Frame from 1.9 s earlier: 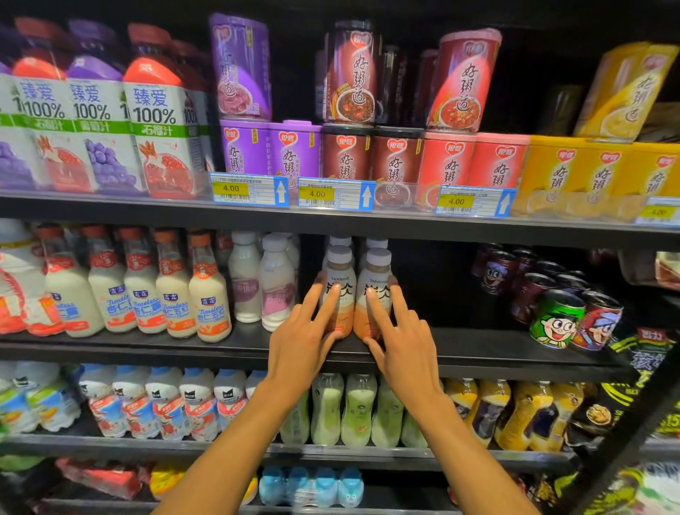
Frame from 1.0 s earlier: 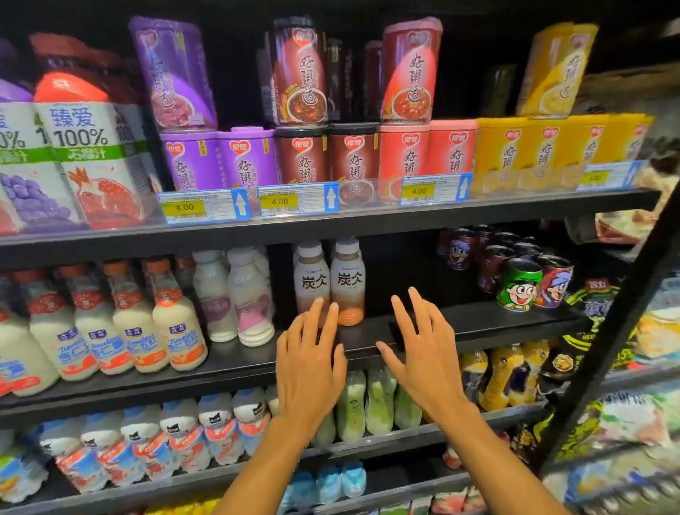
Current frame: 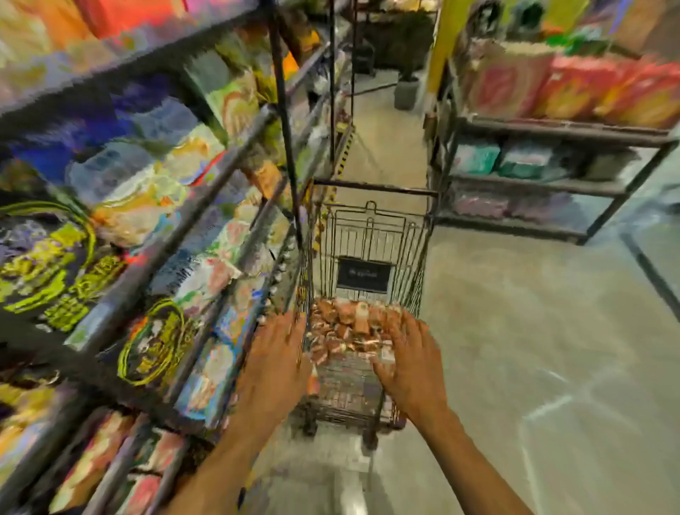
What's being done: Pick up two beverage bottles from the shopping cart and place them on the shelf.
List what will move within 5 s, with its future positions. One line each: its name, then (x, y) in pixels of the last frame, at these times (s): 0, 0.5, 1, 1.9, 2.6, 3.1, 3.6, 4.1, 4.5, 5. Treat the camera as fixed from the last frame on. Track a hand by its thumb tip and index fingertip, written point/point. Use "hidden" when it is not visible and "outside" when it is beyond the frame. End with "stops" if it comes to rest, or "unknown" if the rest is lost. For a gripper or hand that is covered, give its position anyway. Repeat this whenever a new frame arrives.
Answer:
white and orange latte bottle: hidden (344, 304) (344, 304) (343, 298) (341, 309) (328, 281) (303, 273) (220, 310) outside hidden
white and orange latte bottle: hidden (377, 308) (377, 308) (374, 303) (369, 306) (362, 286) (349, 268) (287, 281) (81, 378) hidden
left hand: (307, 358)/(300, 320) (329, 291)/(326, 268) (341, 277)/(339, 261) (359, 293)/(342, 290) (349, 306)/(338, 297) (337, 280)/(327, 270) (308, 269)/(304, 267) (240, 304)/(221, 298) outside unknown
right hand: (372, 357)/(391, 315) (366, 303)/(385, 272) (364, 285)/(381, 264) (369, 304)/(381, 298) (363, 311)/(371, 297) (364, 285)/(368, 274) (340, 269)/(353, 256) (283, 302)/(281, 267) (97, 414)/(82, 374) unknown

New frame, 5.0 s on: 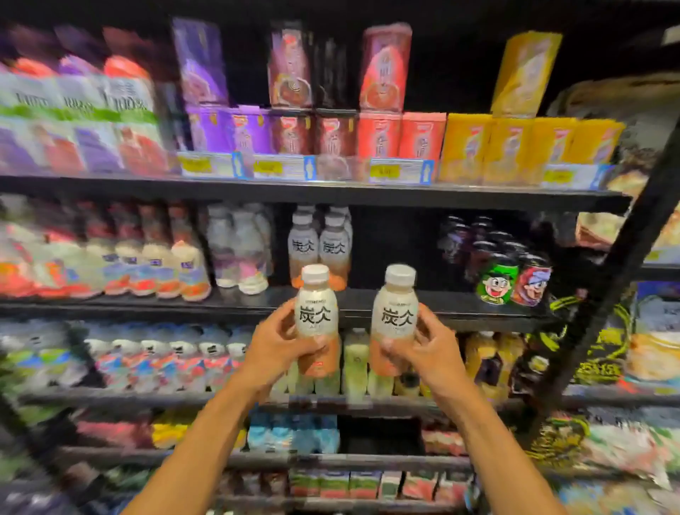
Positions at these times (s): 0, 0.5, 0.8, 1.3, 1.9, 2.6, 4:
white and orange latte bottle: (317, 321) (296, 273) (295, 269) (293, 264) (296, 260) (299, 256) hidden
white and orange latte bottle: (394, 321) (329, 273) (328, 269) (326, 264) (328, 261) (331, 256) hidden
left hand: (327, 346)/(315, 307) (301, 291)/(294, 255) (304, 283)/(293, 254) (302, 291)/(280, 243) (301, 295)/(292, 255) (303, 292)/(296, 251) outside
right hand: (380, 349)/(396, 307) (324, 291)/(340, 260) (322, 285)/(339, 255) (325, 295)/(345, 249) (330, 302)/(337, 257) (334, 298)/(341, 255) outside

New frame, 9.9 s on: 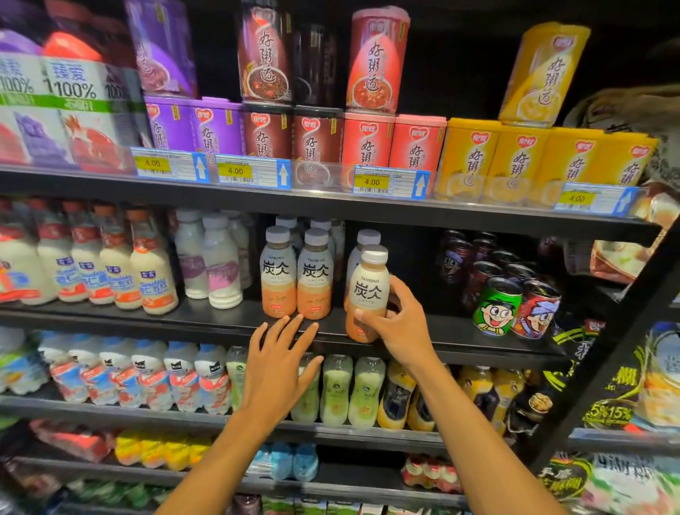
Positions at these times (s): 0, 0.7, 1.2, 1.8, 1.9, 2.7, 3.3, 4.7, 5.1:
white and orange latte bottle: (368, 294) (359, 288) (355, 275) (358, 267) stops
left hand: (317, 357)/(311, 328) (310, 364)/(310, 327) (309, 364)/(310, 328) (318, 375)/(319, 329) (342, 392)/(346, 347) outside outside outside outside
right hand: (356, 313)/(376, 275) (357, 331)/(364, 279) (357, 319)/(363, 272) (368, 319)/(385, 278) (392, 339)/(417, 296) outside outside outside outside

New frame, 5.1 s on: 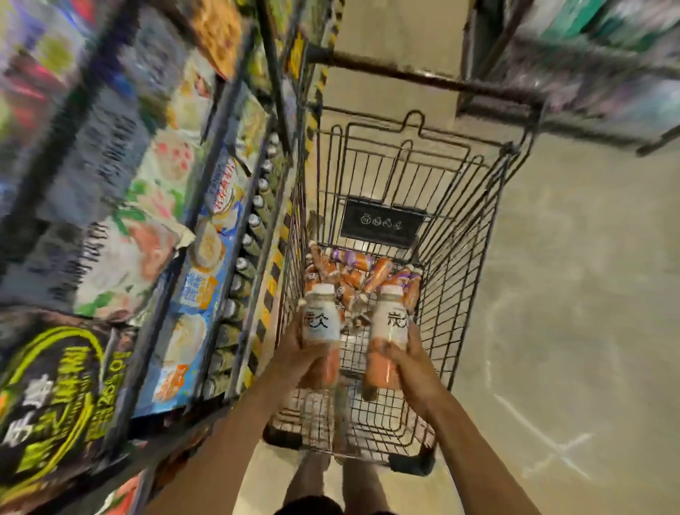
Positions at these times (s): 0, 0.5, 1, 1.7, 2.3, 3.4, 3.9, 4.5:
white and orange latte bottle: (321, 336) (281, 417) hidden hidden hidden hidden hidden hidden
white and orange latte bottle: (387, 337) (380, 372) outside hidden hidden hidden hidden hidden
left hand: (336, 353)/(322, 317) (295, 391)/(290, 354) outside unknown
right hand: (374, 349)/(392, 315) (362, 397)/(377, 320) outside unknown

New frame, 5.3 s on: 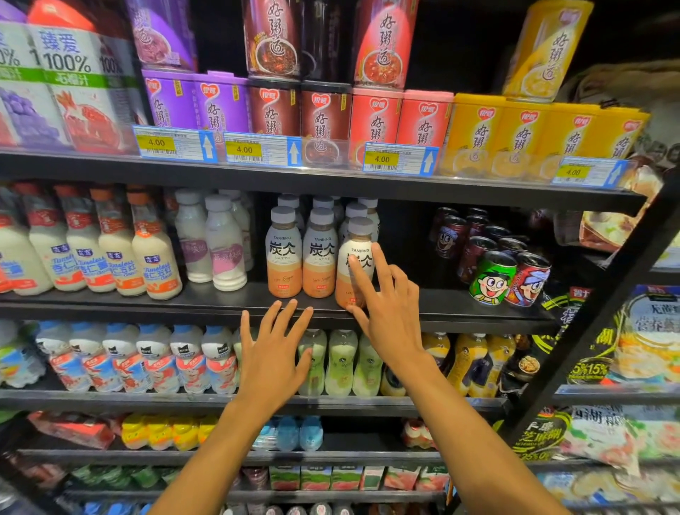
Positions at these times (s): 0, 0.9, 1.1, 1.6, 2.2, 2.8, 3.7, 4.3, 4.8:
left hand: (309, 348)/(306, 309) (309, 349)/(307, 310) (313, 348)/(308, 308) (470, 432)/(476, 386) outside outside outside outside outside
right hand: (353, 308)/(359, 258) (356, 299)/(362, 252) (360, 300)/(371, 254) (538, 433)/(574, 399) outside outside outside outside outside

